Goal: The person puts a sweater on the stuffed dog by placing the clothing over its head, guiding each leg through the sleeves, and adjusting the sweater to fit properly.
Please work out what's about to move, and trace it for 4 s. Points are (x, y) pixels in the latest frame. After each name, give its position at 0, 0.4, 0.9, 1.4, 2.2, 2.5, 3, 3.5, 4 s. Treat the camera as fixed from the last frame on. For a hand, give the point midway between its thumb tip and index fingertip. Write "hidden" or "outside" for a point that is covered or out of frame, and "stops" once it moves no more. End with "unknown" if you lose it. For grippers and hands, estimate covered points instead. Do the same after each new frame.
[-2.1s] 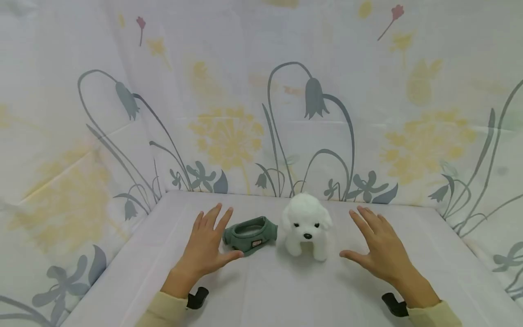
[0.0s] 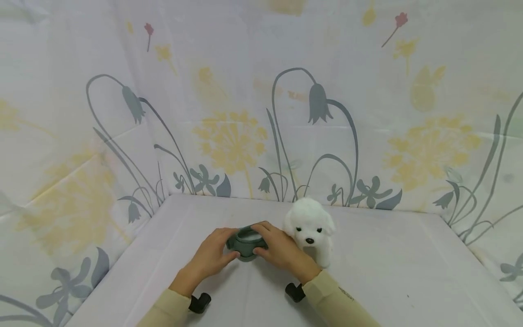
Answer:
small green sweater: (247, 243) (251, 243) (251, 248) (250, 246) (295, 215) (307, 210) (312, 216) stops
left hand: (242, 242) (248, 245) (247, 250) (247, 243) (287, 212) (301, 206) (300, 209) (304, 227) (304, 224)
right hand: (254, 238) (259, 244) (261, 246) (263, 240) (307, 216) (321, 213) (322, 220) (317, 228) (319, 226)

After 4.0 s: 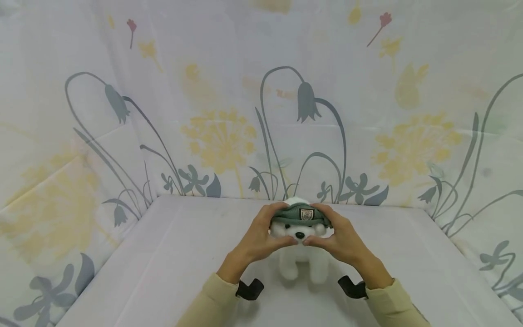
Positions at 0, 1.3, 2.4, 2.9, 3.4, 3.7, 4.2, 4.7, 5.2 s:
small green sweater: (299, 214) (299, 226) (296, 228) (298, 237) (297, 236) (298, 232) (298, 228) stops
white stuffed dog: (302, 240) (299, 240) (297, 234) (301, 228) (301, 225) (302, 223) (301, 220) (297, 218) (296, 216)
left hand: (294, 223) (294, 223) (288, 220) (294, 223) (296, 228) (287, 229) (289, 233) (293, 227) (299, 228)
right hand: (309, 224) (306, 226) (306, 229) (311, 224) (306, 232) (308, 231) (311, 235) (306, 243) (304, 239)

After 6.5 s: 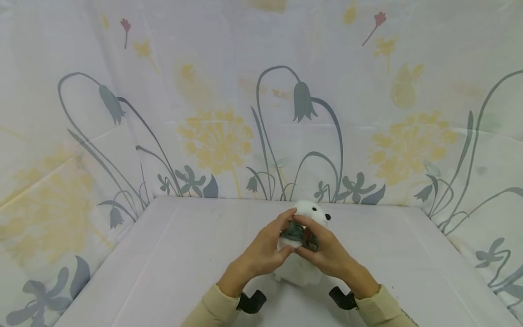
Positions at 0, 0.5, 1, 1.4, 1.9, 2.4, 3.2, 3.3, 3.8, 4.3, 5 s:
small green sweater: (295, 233) (295, 237) (295, 237) (294, 236) (295, 236) (297, 239) (296, 238) (296, 238) (297, 239) (302, 240) (300, 247)
white stuffed dog: (302, 244) (303, 249) (302, 249) (301, 250) (301, 251) (302, 252) stops
right hand: (297, 233) (295, 238) (296, 236) (298, 236) (301, 231) (301, 234) (300, 233) (300, 233) (304, 231) (309, 224) (301, 231)

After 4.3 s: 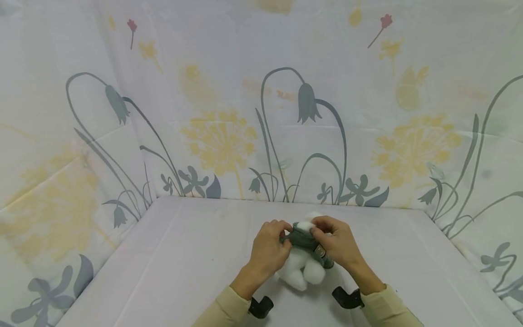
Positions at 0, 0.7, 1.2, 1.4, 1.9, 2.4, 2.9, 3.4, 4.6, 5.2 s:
small green sweater: (306, 242) (304, 249) (300, 248) (298, 246) (296, 238) (294, 235) (296, 234) (293, 226) (292, 230) (291, 231)
white stuffed dog: (305, 254) (304, 257) (303, 252) (300, 252) (295, 249) (292, 246) (297, 246) (291, 249) stops
left hand: (292, 235) (296, 237) (296, 238) (295, 232) (284, 229) (281, 227) (288, 237) (285, 237) (282, 235) (293, 235)
right hand: (313, 226) (304, 233) (304, 232) (300, 233) (301, 238) (300, 239) (309, 231) (294, 242) (295, 235) (296, 234)

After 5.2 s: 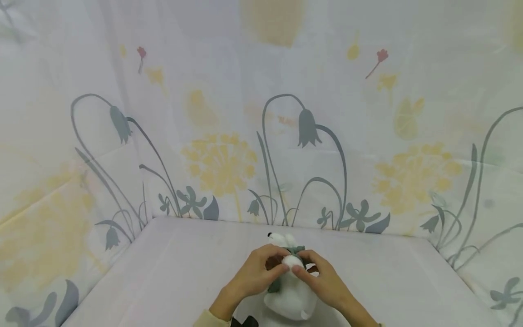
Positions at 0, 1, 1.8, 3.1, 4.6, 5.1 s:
small green sweater: (290, 256) (290, 264) (287, 271) (293, 268) stops

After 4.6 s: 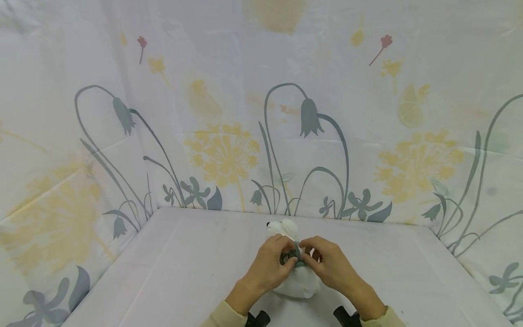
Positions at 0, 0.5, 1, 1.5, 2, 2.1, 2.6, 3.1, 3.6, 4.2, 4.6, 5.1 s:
small green sweater: (294, 255) (297, 255) (299, 254) (299, 259) (297, 261) (299, 261) (299, 266) (305, 264) (303, 254) (295, 254) (285, 257) (281, 258)
white stuffed dog: (293, 261) (294, 260) (297, 261) (303, 266) (304, 267) (305, 268) (305, 270) (305, 270) (303, 266) (296, 249) (286, 252) (281, 255)
left hand: (297, 254) (298, 252) (297, 252) (297, 253) (298, 253) (298, 254) (299, 251) (302, 256) (302, 253) (290, 249) (278, 249) (275, 253)
right hand: (302, 251) (302, 252) (305, 247) (309, 243) (307, 246) (310, 242) (307, 245) (307, 249) (307, 249) (302, 249) (298, 258) (293, 265)

